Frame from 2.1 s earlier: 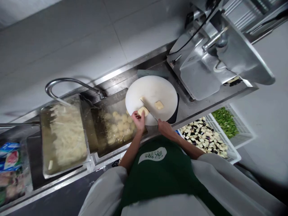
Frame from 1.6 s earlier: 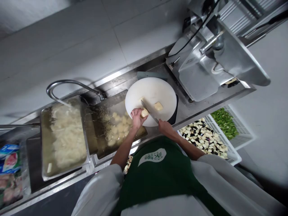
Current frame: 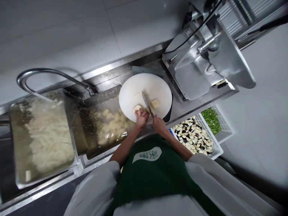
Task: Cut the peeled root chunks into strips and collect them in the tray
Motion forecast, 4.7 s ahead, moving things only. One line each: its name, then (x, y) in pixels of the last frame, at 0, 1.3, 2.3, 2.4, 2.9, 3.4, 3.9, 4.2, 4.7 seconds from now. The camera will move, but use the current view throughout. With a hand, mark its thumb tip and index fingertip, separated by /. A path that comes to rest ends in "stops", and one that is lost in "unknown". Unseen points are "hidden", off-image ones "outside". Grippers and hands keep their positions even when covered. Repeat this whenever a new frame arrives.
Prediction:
steel cleaver with black handle: (148, 104) (136, 102) (132, 103) (132, 103) (133, 103) (136, 104) (133, 104) (131, 103) (130, 104)
sliced peeled root chunk: (140, 110) (137, 111) (135, 112) (136, 112) (137, 112) (136, 112) stops
left hand: (149, 114)/(150, 115) (136, 115)/(136, 112) (135, 116)/(135, 114) (135, 116)/(135, 114) (140, 115)/(136, 110) (138, 116)/(136, 112) stops
right hand: (155, 120)/(154, 120) (145, 114)/(146, 113) (142, 115)/(143, 114) (143, 115)/(144, 114) (143, 114)/(144, 114) (145, 114)/(147, 114) (144, 114)/(146, 114) (143, 113)/(144, 112) (141, 115)/(142, 114)

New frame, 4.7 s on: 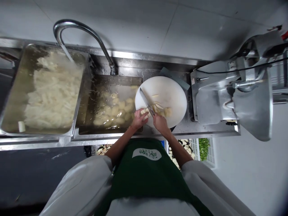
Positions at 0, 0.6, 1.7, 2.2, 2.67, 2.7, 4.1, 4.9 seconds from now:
steel cleaver with black handle: (147, 102) (148, 102) (146, 106) (168, 109) hidden hidden (53, 103) (198, 139)
sliced peeled root chunk: (147, 111) (141, 114) (154, 111) (154, 110) (162, 109) (162, 109) (33, 94) hidden
left hand: (147, 118)/(148, 113) (143, 117)/(138, 110) (143, 117)/(144, 116) (151, 113)/(149, 105) (164, 111)/(165, 103) (164, 113)/(165, 104) (41, 94)/(26, 88) (163, 104)/(166, 99)
right hand: (154, 117)/(154, 116) (155, 117)/(155, 117) (152, 122)/(152, 122) (168, 122)/(169, 125) unknown

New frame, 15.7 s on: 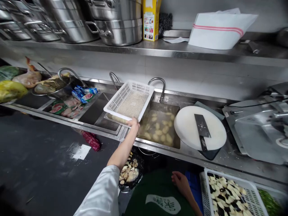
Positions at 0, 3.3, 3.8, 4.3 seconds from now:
steel cleaver with black handle: (202, 128) (202, 128) (202, 127) (189, 126)
right hand: (173, 175)/(171, 174) (204, 172)/(201, 173) (202, 142)/(204, 142) (183, 139)/(184, 140)

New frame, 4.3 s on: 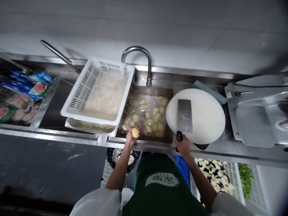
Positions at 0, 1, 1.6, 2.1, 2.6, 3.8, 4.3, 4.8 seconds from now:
steel cleaver with black handle: (184, 118) (142, 115) (209, 116) (194, 115) (157, 104) (194, 124) (191, 122) (193, 129)
whole peeled root chunk: (135, 133) (126, 140) (140, 150) (144, 162) (136, 162) (188, 123) (191, 122) (188, 121)
left hand: (134, 125)/(136, 127) (130, 140)/(128, 135) (145, 149)/(139, 144) (148, 158)/(141, 154) (142, 162)/(134, 154) (192, 124)/(184, 122) (194, 122)/(191, 118) (192, 123)/(192, 123)
right hand: (176, 137)/(177, 137) (148, 128)/(150, 128) (219, 132)/(216, 136) (199, 126)/(197, 132) (173, 119)/(167, 112) (211, 144)/(208, 142) (207, 139)/(204, 138) (216, 152)/(209, 147)

